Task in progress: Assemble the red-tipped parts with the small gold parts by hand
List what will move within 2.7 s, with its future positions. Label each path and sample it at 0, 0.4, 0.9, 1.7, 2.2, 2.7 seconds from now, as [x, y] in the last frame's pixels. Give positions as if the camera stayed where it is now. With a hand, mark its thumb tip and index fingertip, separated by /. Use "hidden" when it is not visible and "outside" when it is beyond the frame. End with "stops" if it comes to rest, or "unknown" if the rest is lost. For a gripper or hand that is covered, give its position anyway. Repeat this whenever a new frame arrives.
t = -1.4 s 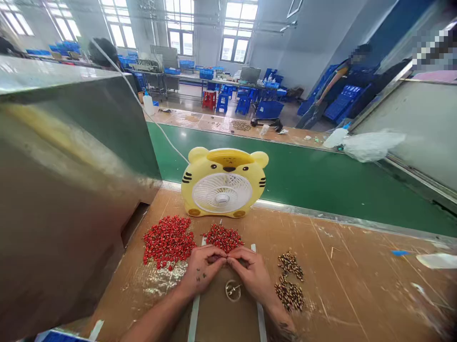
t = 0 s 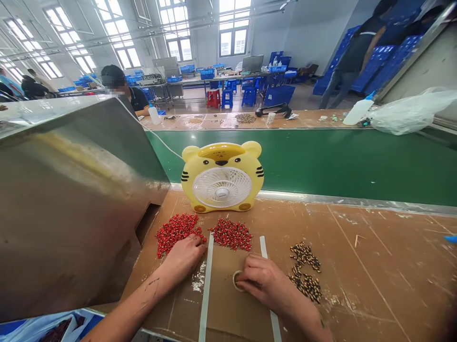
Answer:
thin wooden toothpick: [240, 280] [239, 281] [241, 280] [248, 260] [248, 260] [242, 277]
left hand: [201, 252]/[199, 256] [205, 252]/[206, 259] [235, 253]/[238, 257] [236, 258]/[237, 257] [237, 259]/[238, 258] [235, 258]/[235, 257]
right hand: [238, 281]/[241, 287] [240, 279]/[245, 285] [246, 276]/[249, 283] [260, 259]/[257, 262] [259, 257]/[260, 265] [289, 255]/[288, 258]

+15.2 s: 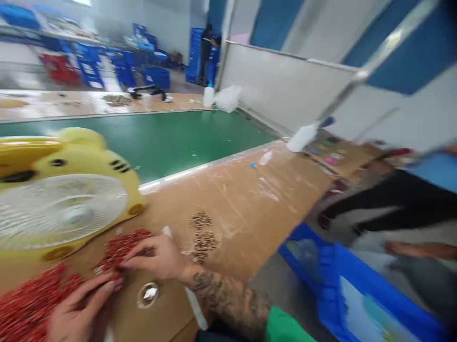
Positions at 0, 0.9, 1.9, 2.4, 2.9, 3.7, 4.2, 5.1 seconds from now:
thin wooden toothpick: [149, 294] [149, 294] [149, 294] [149, 294] [149, 294] [150, 293] [153, 299] [151, 277]
small red-tipped part: [123, 281] [118, 279] [126, 265] hidden hidden hidden hidden hidden
small gold part: [121, 267] [123, 276] hidden hidden hidden hidden hidden hidden
small red-tipped part: hidden hidden hidden hidden hidden [116, 282] [122, 288] [128, 282]
right hand: [126, 264]/[124, 260] [124, 278]/[121, 279] [135, 259]/[131, 259] [147, 284]/[144, 285] [157, 288]/[158, 298] [155, 290]/[161, 292] [154, 287]/[161, 292] [155, 268]/[156, 275]

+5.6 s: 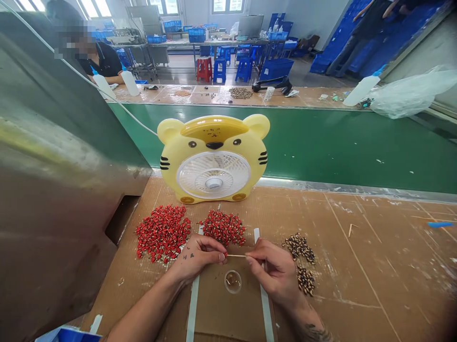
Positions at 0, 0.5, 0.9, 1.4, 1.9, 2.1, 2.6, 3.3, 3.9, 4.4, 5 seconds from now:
thin wooden toothpick: [237, 256] [242, 278] [233, 278] stops
small red-tipped part: [226, 256] [225, 252] [225, 251] [223, 251] [221, 249] [218, 250] [220, 250] [220, 248] hidden hidden hidden
left hand: [228, 258]/[226, 253] [228, 256]/[226, 250] [226, 253]/[225, 247] [224, 253]/[225, 246] [222, 254]/[221, 250] [221, 255]/[220, 251] [222, 254]/[221, 250] [217, 247]/[222, 248] [183, 224]/[190, 223] [189, 224]/[196, 228] [199, 228]/[202, 229]
right hand: [249, 257]/[248, 263] [246, 270]/[258, 283] [284, 242]/[280, 245] [283, 245]/[281, 250] [227, 251]/[226, 251] [224, 251]/[222, 251] [224, 250]/[222, 251] [223, 247]/[220, 247] [240, 267]/[234, 259] [238, 278]/[236, 281] [237, 277]/[237, 286]

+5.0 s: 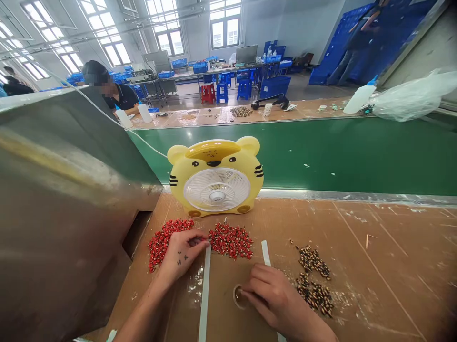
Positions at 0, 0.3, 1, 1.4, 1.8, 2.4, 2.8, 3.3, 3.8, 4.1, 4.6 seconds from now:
thin wooden toothpick: [242, 292] [242, 292] [241, 299] [244, 292] [245, 295] [245, 272] [246, 271] [248, 287] [243, 294] [242, 299] [247, 271]
left hand: [206, 241]/[209, 241] [210, 247]/[216, 250] [233, 272]/[239, 265] [233, 272]/[237, 270] [233, 267]/[237, 265] [235, 270]/[239, 271] [234, 269]/[238, 269] [234, 267]/[236, 266] [234, 267]/[237, 265] [234, 266]/[237, 265] [236, 269]/[239, 268]
right hand: [245, 290]/[246, 301] [244, 288]/[248, 297] [247, 292]/[249, 300] [248, 292]/[250, 299] [253, 292]/[255, 300] [257, 272]/[255, 278] [255, 270]/[259, 281] [257, 284]/[259, 290] [246, 292]/[246, 300] [247, 294]/[249, 303] [256, 272]/[254, 276]

